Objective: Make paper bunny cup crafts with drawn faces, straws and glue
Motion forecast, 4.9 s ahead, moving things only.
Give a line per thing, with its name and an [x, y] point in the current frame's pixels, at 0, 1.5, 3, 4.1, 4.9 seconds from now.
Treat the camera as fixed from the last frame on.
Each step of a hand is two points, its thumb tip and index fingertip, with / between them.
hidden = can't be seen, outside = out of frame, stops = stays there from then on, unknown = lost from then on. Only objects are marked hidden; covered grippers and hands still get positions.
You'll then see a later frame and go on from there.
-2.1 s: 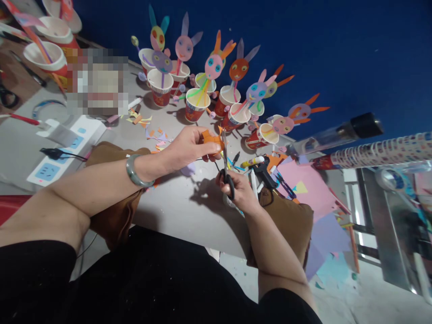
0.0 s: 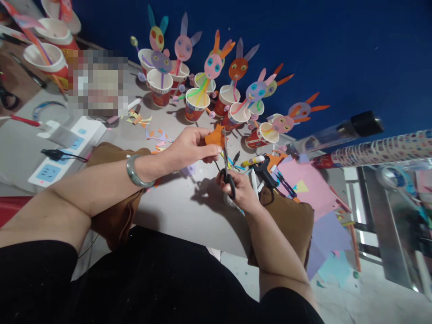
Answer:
orange paper scrap: [215, 137] [215, 126] [219, 139] [222, 141] [225, 142]
left hand: [221, 149]/[220, 151] [217, 137]/[215, 139] [219, 150]/[220, 152] [219, 151]/[218, 155] [218, 151]/[215, 155]

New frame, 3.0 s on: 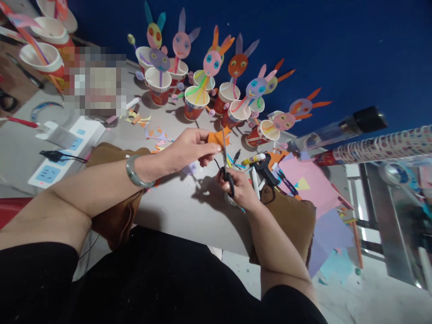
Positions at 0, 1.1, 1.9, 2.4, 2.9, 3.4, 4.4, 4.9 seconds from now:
orange paper scrap: [219, 138] [222, 139] [225, 141] [225, 139] [226, 138] [227, 137] [227, 141] [227, 142]

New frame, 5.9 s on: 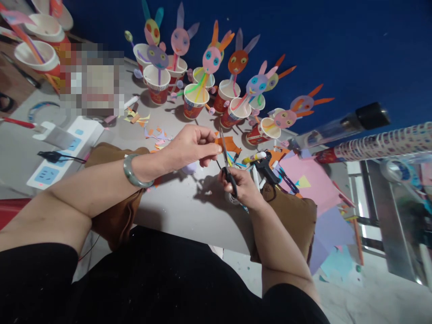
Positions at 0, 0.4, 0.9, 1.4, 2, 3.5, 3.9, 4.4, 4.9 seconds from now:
right hand: [217, 187]/[225, 185] [220, 185]/[226, 185] [221, 185]/[226, 185] [219, 184]/[226, 186] [223, 186]/[227, 186] [222, 187]/[226, 186] [220, 187]/[225, 185] [224, 187]/[226, 186] [227, 189]/[227, 186]

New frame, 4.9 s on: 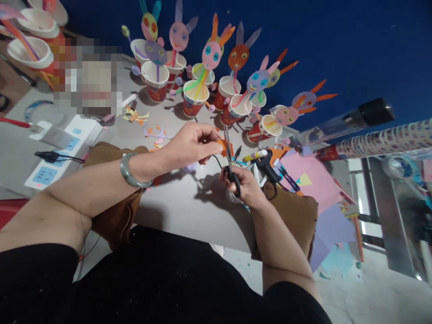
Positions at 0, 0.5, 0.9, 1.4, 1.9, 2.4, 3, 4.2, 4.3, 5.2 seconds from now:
black-handled scissors: [230, 165] [231, 164] [231, 164] [231, 164] [230, 165] [230, 164] [249, 154] [249, 156] [249, 156] [231, 161]
orange paper scrap: [225, 147] [224, 144] [224, 142] [223, 140] [223, 141] [225, 142] [234, 163] [229, 158] [229, 159] [222, 171]
small orange paper circle: hidden hidden hidden hidden hidden hidden [224, 151] [188, 189] stops
left hand: [219, 148]/[216, 150] [219, 146]/[214, 149] [219, 148]/[215, 151] [219, 148]/[214, 148] [216, 147]/[216, 147] [218, 147]/[215, 146] [221, 152]/[219, 155] [186, 184]/[183, 188] [183, 183]/[182, 188] [213, 176]/[216, 176]
right hand: [228, 188]/[228, 185] [227, 188]/[229, 185] [226, 188]/[228, 185] [228, 189]/[228, 185] [228, 188]/[229, 186] [228, 186]/[230, 186] [235, 171]/[231, 177] [231, 160]/[240, 166] [230, 160]/[239, 166] [215, 174]/[227, 179]

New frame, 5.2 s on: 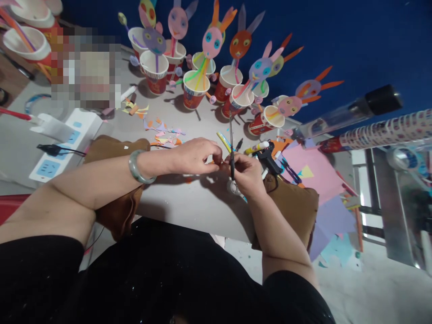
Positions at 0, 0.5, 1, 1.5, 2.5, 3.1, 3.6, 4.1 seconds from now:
black-handled scissors: [232, 153] [247, 144] [256, 144] [255, 146] [230, 159] stops
orange paper scrap: [223, 163] [225, 153] [232, 151] [230, 151] [231, 132] stops
left hand: [214, 168]/[217, 168] [221, 150]/[219, 154] [222, 143]/[222, 138] [229, 159]/[229, 159] [230, 136]/[220, 135] [229, 139]/[218, 140] stops
right hand: [217, 166]/[228, 171] [226, 158]/[229, 162] [231, 154]/[238, 159] [231, 155]/[238, 161] [217, 180]/[218, 173] [219, 178]/[218, 176] stops

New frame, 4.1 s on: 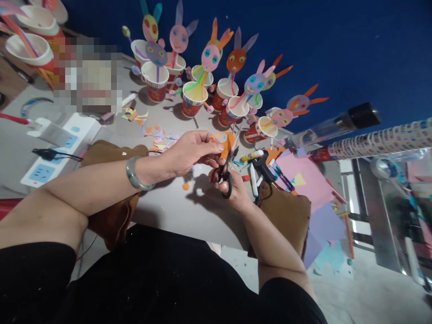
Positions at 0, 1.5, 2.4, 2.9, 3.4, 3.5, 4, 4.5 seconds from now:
left hand: [225, 148]/[216, 148] [225, 145]/[215, 145] [221, 143]/[213, 141] [222, 142]/[211, 137] [223, 146]/[218, 145] [223, 146]/[216, 146] stops

